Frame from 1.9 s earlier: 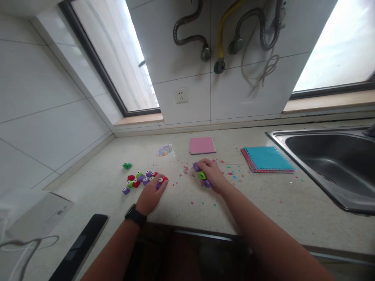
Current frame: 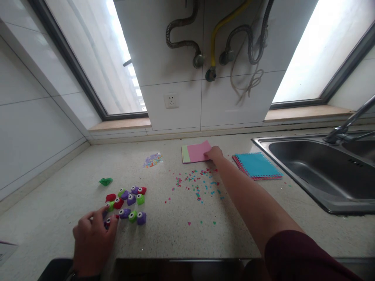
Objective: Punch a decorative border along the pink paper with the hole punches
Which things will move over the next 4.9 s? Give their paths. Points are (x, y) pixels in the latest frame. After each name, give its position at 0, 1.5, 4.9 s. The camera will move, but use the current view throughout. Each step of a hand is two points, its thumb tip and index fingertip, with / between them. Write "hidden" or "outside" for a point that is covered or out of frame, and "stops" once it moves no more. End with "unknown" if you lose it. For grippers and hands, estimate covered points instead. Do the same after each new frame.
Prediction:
pink paper with pale green backing sheet: hidden (268, 223) (343, 207)
left hand: (114, 214)/(108, 208) (257, 227)/(249, 216) (259, 174)/(244, 158)

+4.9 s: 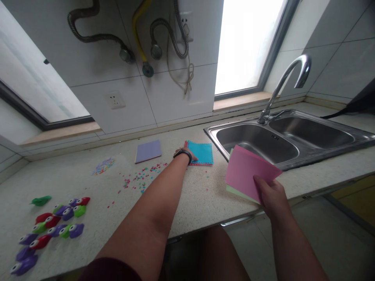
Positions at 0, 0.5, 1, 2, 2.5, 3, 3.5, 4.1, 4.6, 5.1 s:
pink paper with pale green backing sheet: (249, 174) (252, 173) (236, 151) (233, 169) (232, 179) (255, 181) (257, 176) (259, 177) (258, 179) hidden
stack of blue and red punched papers: (199, 153) (200, 150) (163, 151) (144, 174) (177, 153) (202, 151) (208, 148) (201, 148) (205, 152) (204, 152)
left hand: (200, 160)/(192, 147) (202, 151)/(194, 144) (162, 156)/(159, 147) (141, 179)/(139, 166) (176, 157)/(170, 148) (202, 154)/(194, 145) (210, 151)/(199, 146) (203, 148)/(192, 142) (202, 153)/(192, 148) (163, 225)/(163, 228)
right hand: (253, 178)/(254, 176) (255, 175)/(256, 175) (244, 149)/(245, 148) unknown

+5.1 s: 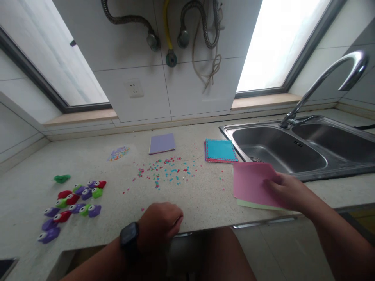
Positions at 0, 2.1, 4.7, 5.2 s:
pink paper with pale green backing sheet: hidden (131, 156) hidden (190, 157)
left hand: (180, 218)/(179, 221) (130, 235)/(135, 230) stops

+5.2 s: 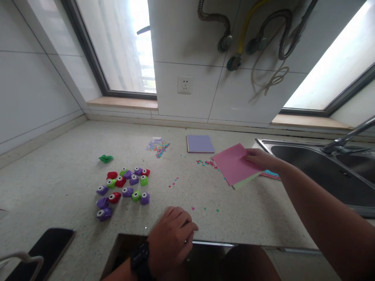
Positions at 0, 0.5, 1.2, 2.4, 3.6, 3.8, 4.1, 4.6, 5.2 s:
pink paper with pale green backing sheet: (236, 165) (246, 178) (209, 166) hidden (191, 146) (177, 140) (178, 140) (258, 200) (209, 203)
left hand: (191, 234)/(198, 233) (192, 234)/(197, 234) (192, 235)/(197, 232) (192, 235)/(195, 232) (192, 237)/(195, 234) (192, 237)/(195, 234) (192, 236)/(195, 232) (190, 234)/(193, 236) (181, 236)/(179, 247)
right hand: (244, 158)/(240, 157) (259, 176)/(256, 177) (220, 166)/(218, 167) unknown

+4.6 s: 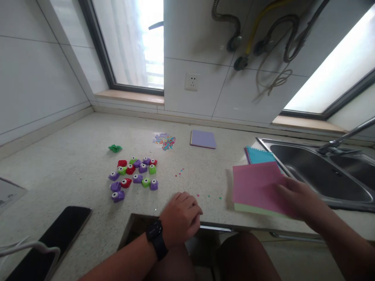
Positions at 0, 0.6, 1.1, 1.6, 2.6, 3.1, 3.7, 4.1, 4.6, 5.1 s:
pink paper with pale green backing sheet: (260, 188) (215, 189) (191, 164) (182, 143) (184, 145) (209, 131) (207, 136) (205, 139) stops
bunch of colourful hole punches: (133, 176) (133, 176) (133, 176) (133, 176) (133, 176) (133, 176) (133, 176) (133, 176) (138, 174) (160, 169)
left hand: (198, 216)/(201, 217) (192, 215)/(190, 225) (194, 212)/(189, 225) (195, 210)/(190, 223) (196, 212)/(190, 223) (197, 213)/(190, 222) (196, 214)/(190, 220) (188, 206)/(191, 207) (144, 181)/(132, 161) (169, 184)/(164, 161)
right hand: (271, 187)/(270, 187) (229, 188)/(226, 186) (201, 164)/(201, 161) (191, 140)/(192, 138) (190, 142)/(192, 138) (216, 131)/(216, 130) unknown

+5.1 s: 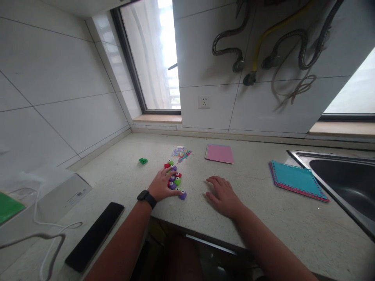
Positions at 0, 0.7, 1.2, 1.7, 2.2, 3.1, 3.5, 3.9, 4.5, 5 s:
bunch of colourful hole punches: (174, 180) (212, 183) (216, 181) (217, 181) (220, 182) (216, 182) (216, 182) (221, 184) stops
green hole punch: (171, 163) (179, 164) stops
red hole punch: (168, 166) (176, 165) hidden hidden hidden (199, 182) (196, 181) (197, 181) (197, 181) hidden
purple hole punch: (174, 168) (182, 168) (182, 168) (182, 168) (191, 183) hidden hidden hidden hidden hidden
left hand: (181, 194)/(177, 173) (217, 181)/(212, 169) (186, 172)/(182, 160) (185, 173)/(183, 165) (193, 186)/(192, 181) (200, 185)/(201, 181) (194, 179)/(196, 181) (193, 182)/(196, 173) (209, 202)/(217, 193) (207, 196)/(211, 193)
right hand: (209, 193)/(207, 181) (210, 197)/(207, 172) (222, 196)/(218, 174) (221, 191)/(219, 171) (234, 181)/(232, 168) (218, 185)/(212, 178) (217, 184)/(214, 178) (227, 174)/(222, 168) (215, 177)/(212, 174) (231, 171)/(227, 169)

